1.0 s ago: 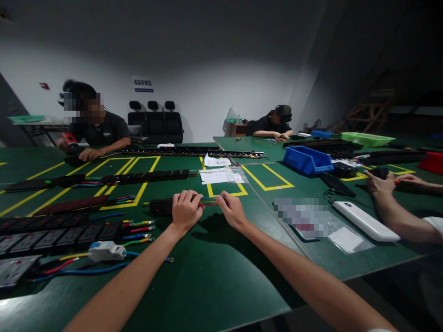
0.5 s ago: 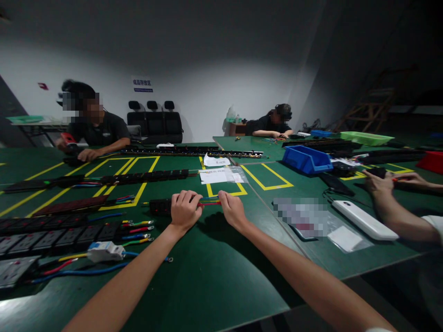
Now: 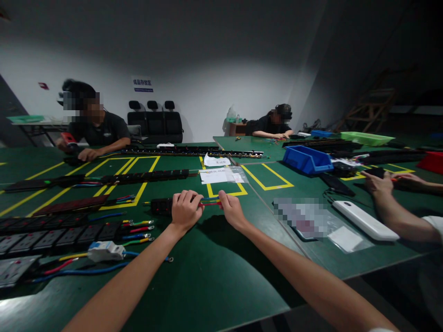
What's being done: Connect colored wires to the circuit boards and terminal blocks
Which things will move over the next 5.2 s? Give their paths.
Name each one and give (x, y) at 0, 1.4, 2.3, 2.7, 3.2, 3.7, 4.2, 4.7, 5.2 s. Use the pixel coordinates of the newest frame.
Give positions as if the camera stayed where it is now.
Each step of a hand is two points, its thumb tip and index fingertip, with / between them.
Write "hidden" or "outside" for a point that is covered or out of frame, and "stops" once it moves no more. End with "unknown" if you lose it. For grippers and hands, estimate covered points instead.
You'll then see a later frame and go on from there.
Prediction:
black socket module with colored wires: (176, 206) (177, 205) (190, 195) (193, 195) (191, 196) (191, 195) (192, 198) (191, 199) (188, 193)
left hand: (199, 203)/(202, 198) (201, 204)/(204, 192) (198, 199)/(199, 184) (200, 200)/(201, 184) (197, 199)/(200, 184) (198, 199)/(200, 184) (196, 200)/(195, 187) (196, 201)/(195, 187) (196, 196)/(195, 182)
right hand: (221, 191)/(221, 208) (225, 188)/(224, 206) (236, 177)/(240, 196) (237, 178)/(243, 197) (237, 178)/(241, 195) (235, 181)/(241, 198) (233, 185)/(241, 206) (231, 187)/(238, 208) (246, 178)/(243, 194)

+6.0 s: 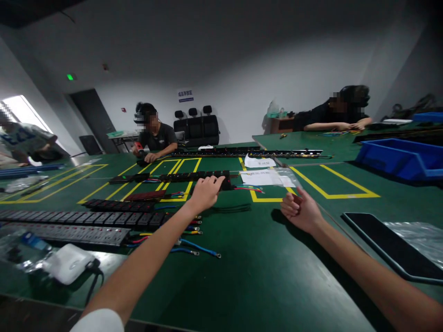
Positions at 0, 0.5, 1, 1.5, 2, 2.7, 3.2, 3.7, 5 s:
black socket module with colored wires: (211, 184) (185, 179) (188, 177) (192, 182) (194, 186) (184, 188) (173, 186) (175, 183) (179, 183)
left hand: (216, 190)/(224, 178) (188, 184)/(199, 178) (191, 180)/(199, 178) (197, 185)/(201, 180) (211, 190)/(201, 183) (205, 186)/(195, 183) (193, 184)/(186, 183) (168, 186)/(168, 180) (193, 189)/(197, 185)
right hand: (293, 187)/(295, 199) (289, 188)/(292, 198) (286, 188)/(290, 199) (281, 190)/(286, 202) (278, 191)/(283, 203) (278, 193)/(283, 205) (277, 194)/(284, 206) (276, 193)/(282, 204) (276, 193)/(281, 204)

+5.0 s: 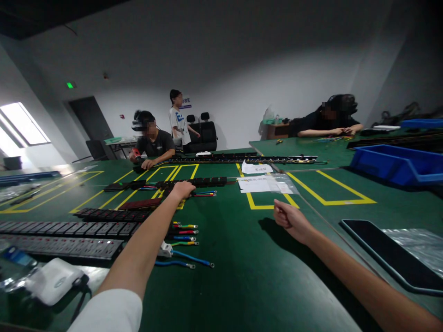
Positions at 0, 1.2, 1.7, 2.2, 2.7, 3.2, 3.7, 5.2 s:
black socket module with colored wires: (176, 191) (166, 192) stops
maroon socket module with colored wires: (143, 204) (140, 204) (191, 203) (214, 210) (216, 211) stops
left hand: (191, 196)/(195, 192) (147, 211)/(157, 201) (208, 211)/(210, 199) (236, 216)/(235, 201) (239, 217)/(239, 202) stops

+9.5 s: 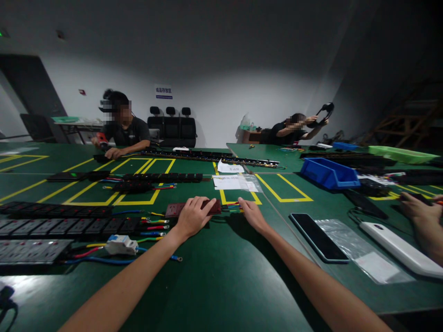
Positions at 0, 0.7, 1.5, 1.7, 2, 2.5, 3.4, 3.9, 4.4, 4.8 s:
right hand: (239, 198)/(241, 210) (239, 198)/(242, 211) (238, 199)/(240, 212) (238, 199)/(240, 212) (238, 200)/(240, 212) (241, 196)/(237, 207) (239, 199)/(233, 206) (239, 199)/(233, 207) (239, 198)/(240, 213) (238, 200)/(238, 213)

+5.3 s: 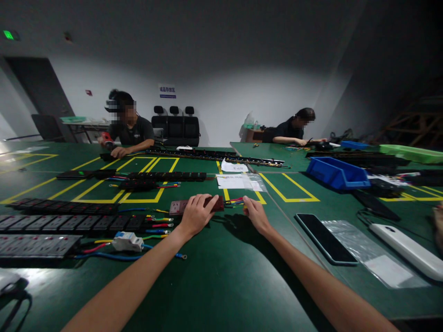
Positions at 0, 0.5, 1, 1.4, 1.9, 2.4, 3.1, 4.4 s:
right hand: (244, 197)/(242, 209) (241, 196)/(232, 195) (245, 194)/(235, 194) (245, 195)/(235, 198) (244, 194)/(231, 198) (242, 197)/(232, 200) (241, 198)/(232, 201) (242, 197)/(233, 204)

